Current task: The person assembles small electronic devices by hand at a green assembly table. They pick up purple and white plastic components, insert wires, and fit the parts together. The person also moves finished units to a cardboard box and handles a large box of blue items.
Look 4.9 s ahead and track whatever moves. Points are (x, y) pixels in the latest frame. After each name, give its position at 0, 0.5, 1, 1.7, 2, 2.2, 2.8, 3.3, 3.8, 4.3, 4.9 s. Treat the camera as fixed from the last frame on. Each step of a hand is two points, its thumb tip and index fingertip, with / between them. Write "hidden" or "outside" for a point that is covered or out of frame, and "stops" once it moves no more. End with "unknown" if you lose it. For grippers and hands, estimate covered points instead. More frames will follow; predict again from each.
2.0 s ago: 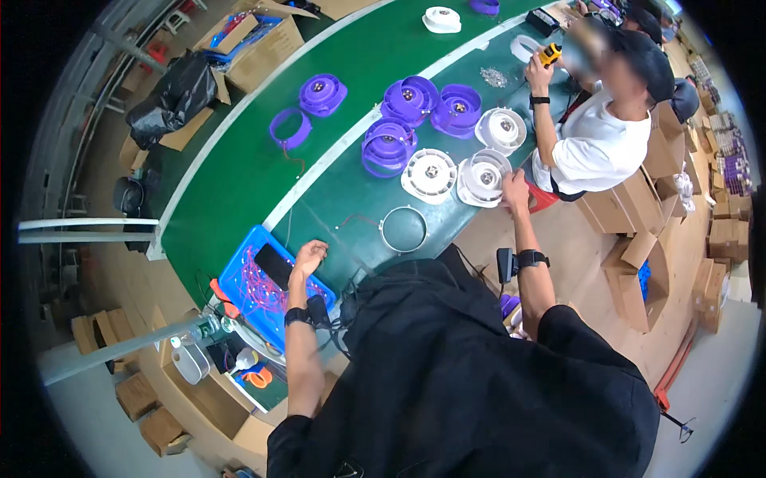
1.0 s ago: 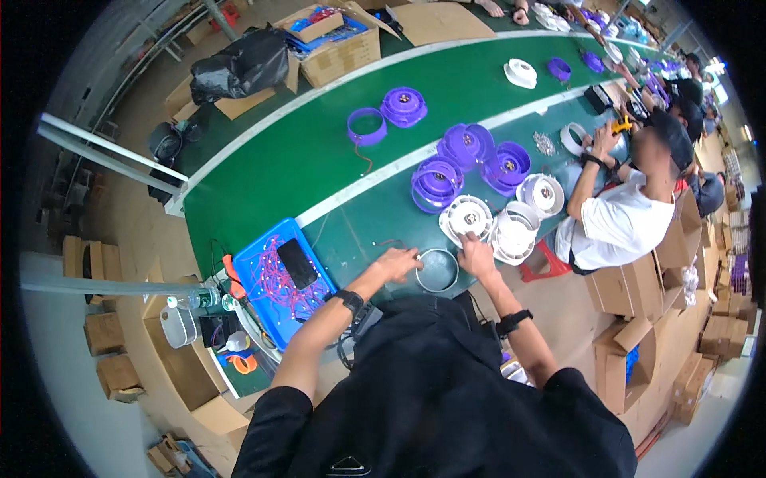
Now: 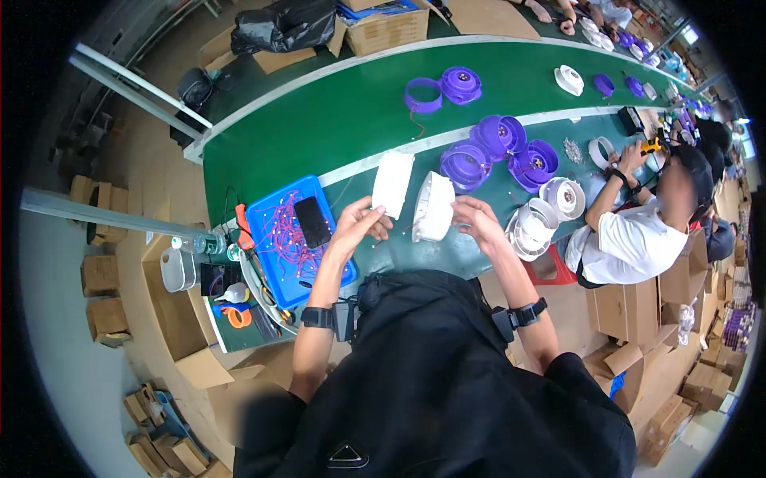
white plastic ring with red wire: (393, 184) (409, 197) (412, 202) (356, 185) (354, 186) (325, 152) (396, 93) stops
white round motor base: (433, 207) (429, 205) (427, 203) (427, 223) (428, 236) (430, 231) (386, 190) (376, 182) (395, 199) (386, 101) (444, 83)
left hand: (383, 209)/(387, 209) (405, 241)/(407, 223) (409, 242)/(404, 228) (327, 199)/(353, 217) (356, 199)/(357, 201) (336, 172)/(328, 167) (365, 175)/(392, 176) (381, 208)/(366, 160) (367, 200)/(367, 192) (342, 214)/(346, 211) (366, 222)/(371, 223)
right hand: (456, 205)/(451, 205) (438, 211)/(433, 206) (446, 217)/(439, 207) (456, 220)/(448, 219) (446, 241)/(446, 234) (447, 244)/(448, 235) (420, 233)/(421, 225) (425, 229)/(427, 209) (429, 194)/(428, 205) (386, 126)/(402, 113) (474, 195)/(468, 192)

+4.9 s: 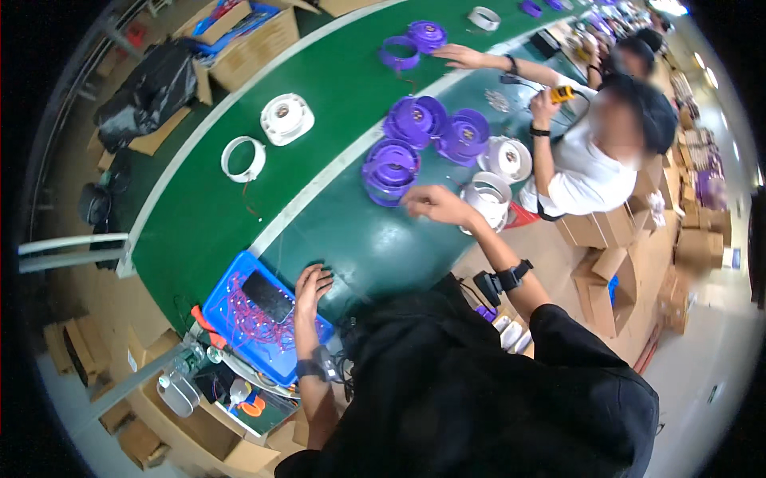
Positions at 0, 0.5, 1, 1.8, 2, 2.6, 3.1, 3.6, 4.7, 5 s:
white plastic ring with red wire: (488, 195) (491, 204) (485, 212) (403, 227) (393, 230) (379, 282) (385, 290) (390, 279) (373, 273) (362, 259)
white round motor base: (482, 209) (481, 213) (476, 218) (393, 278) stops
left hand: (316, 269)/(322, 265) (316, 270)/(321, 265) (319, 279)/(324, 274) (265, 277)/(268, 269) (236, 257)/(239, 247) (345, 274)/(343, 252) (344, 319)/(347, 267) (366, 291)/(358, 257) (352, 289)/(351, 269) (359, 288)/(356, 272)
right hand: (415, 206)/(407, 203) (494, 232)/(498, 218) (469, 238)/(472, 233) (437, 240)/(412, 223) (424, 249)/(397, 229) (399, 296)/(390, 296) (407, 306)/(415, 301) (420, 291)/(412, 284) (404, 306)/(394, 301) (395, 289)/(384, 281)

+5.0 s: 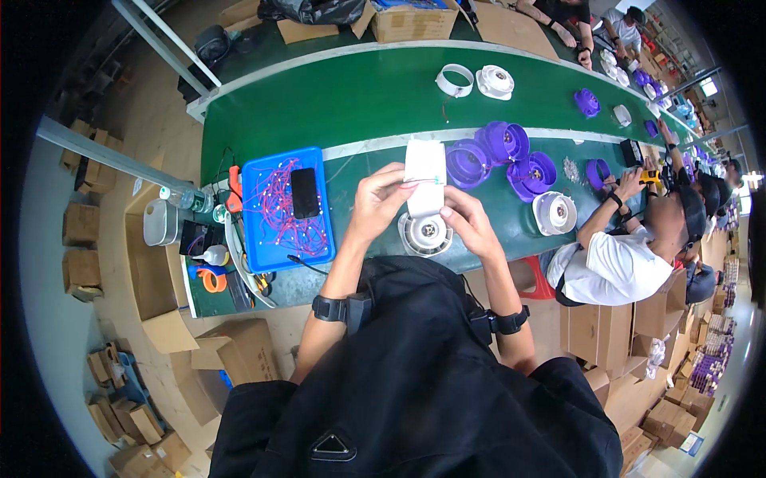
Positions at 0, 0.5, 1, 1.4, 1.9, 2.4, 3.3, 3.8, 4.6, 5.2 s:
white plastic ring with red wire: (425, 178) (421, 179) (424, 176) (406, 188) (423, 180) (394, 199) (362, 103) stops
white round motor base: (425, 233) (425, 233) (425, 233) (425, 233) (425, 233) (425, 233) (394, 187) (393, 87) stops
purple plastic ring with red wire: (467, 160) (467, 160) (467, 160) (467, 160) (467, 160) (467, 160) (467, 160) (467, 160) (433, 193) (444, 166)
purple round motor base: (466, 167) (466, 167) (466, 167) (466, 167) (466, 167) (466, 167) (466, 167) (466, 167) (426, 201) (403, 237)
left hand: (414, 188)/(419, 176) (417, 187)/(421, 172) (418, 191)/(425, 177) (406, 177)/(416, 174) (423, 192)/(419, 165) (383, 185)/(374, 163) (321, 150)/(307, 144) (346, 194)/(351, 190) (367, 208)/(372, 205) (415, 158)/(417, 154)
right hand: (441, 207)/(433, 201) (433, 207)/(427, 201) (429, 205)/(421, 194) (421, 222)/(417, 218) (435, 199)/(432, 188) (417, 223)/(406, 213) (416, 193)/(417, 178) (416, 173)/(409, 168) (435, 185)/(434, 182) (460, 159)/(461, 155)

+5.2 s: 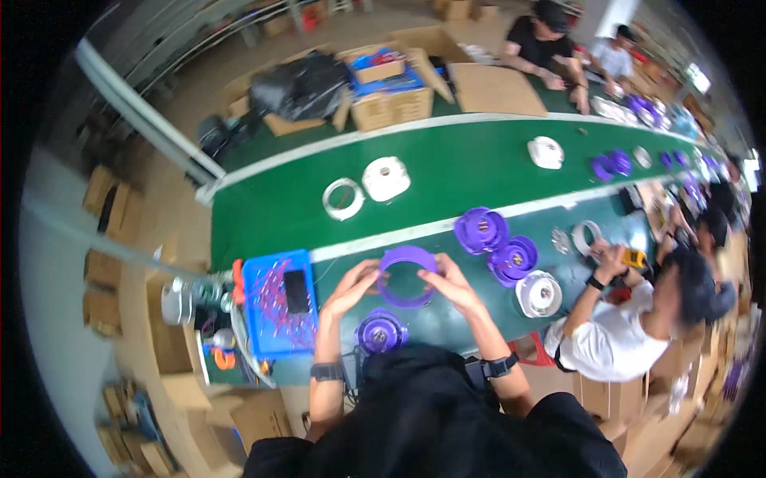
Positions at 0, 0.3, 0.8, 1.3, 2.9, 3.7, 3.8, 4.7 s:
purple plastic ring with red wire: (408, 276) (405, 297) (420, 290) (411, 309) (408, 302) (385, 298) (387, 303) (389, 311)
left hand: (377, 273)/(383, 264) (372, 288)/(377, 277) (417, 286)/(408, 256) (401, 289)/(406, 281) (400, 311)/(395, 282) (376, 304)/(378, 294) (374, 304)/(375, 294) (378, 310)/(380, 295)
right hand: (419, 271)/(424, 262) (429, 316)/(424, 300) (430, 315)/(427, 314) (420, 309)/(429, 326) (402, 295)/(396, 301) (410, 312)/(400, 322) (409, 311)/(399, 321) (408, 320)/(393, 318)

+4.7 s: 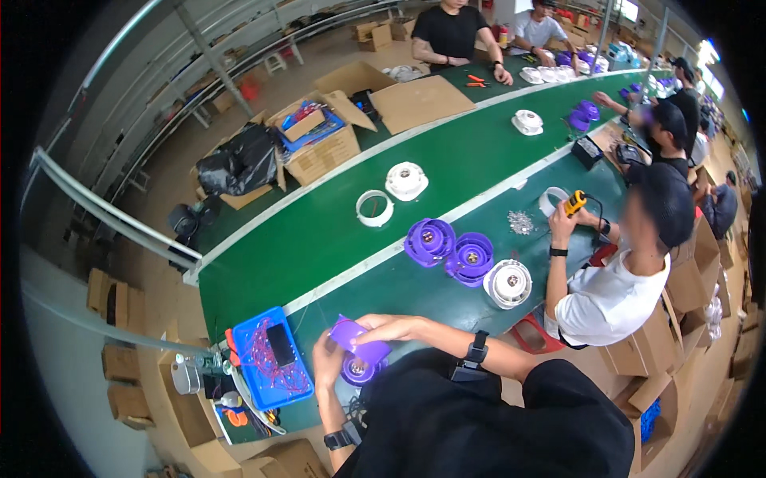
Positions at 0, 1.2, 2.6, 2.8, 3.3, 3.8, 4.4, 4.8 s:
purple plastic ring with red wire: (359, 341) (333, 329) (308, 240) stops
purple round motor base: (361, 367) (361, 367) (347, 311) (360, 187) stops
white plastic ring with red wire: (510, 282) (510, 282) (510, 282) (510, 282) (510, 282) (510, 282) (501, 290) (429, 326)
white round motor base: (507, 286) (507, 286) (507, 286) (507, 286) (507, 286) (507, 286) (500, 293) (420, 329)
left hand: (343, 342)/(342, 327) (328, 344)/(325, 340) (345, 329)/(339, 321) (360, 304)/(359, 296) (347, 365)/(351, 367) (343, 361)/(351, 369) (351, 364)/(359, 367) (353, 369)/(357, 370)
right hand: (356, 344)/(347, 345) (402, 299)/(400, 307) (449, 305)/(450, 315) (450, 304)/(451, 315) (447, 307)/(447, 317) (463, 304)/(465, 303) (492, 312)/(487, 288) (428, 336)/(415, 330)

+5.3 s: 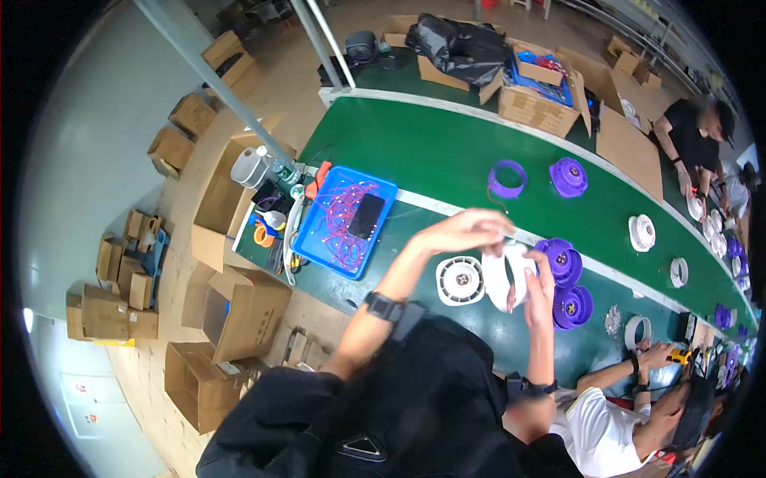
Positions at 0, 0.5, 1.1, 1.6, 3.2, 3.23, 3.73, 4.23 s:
white plastic ring with red wire: (509, 276) (495, 263) (485, 258) (483, 276) (478, 271) (478, 270) (460, 300) (391, 243)
left hand: (499, 233)/(508, 231) (483, 244)/(495, 229) (478, 240)/(489, 228) (473, 246)/(481, 246) (452, 242)/(477, 260) (451, 243)/(476, 259) (451, 294)/(457, 286) (383, 255)/(368, 233)
right hand: (530, 267)/(527, 254) (506, 256)/(503, 229) (486, 251)/(479, 247) (481, 257)/(472, 272) (499, 258)/(496, 264) (500, 256)/(497, 263) (480, 258)/(472, 260) (482, 281)/(488, 270)

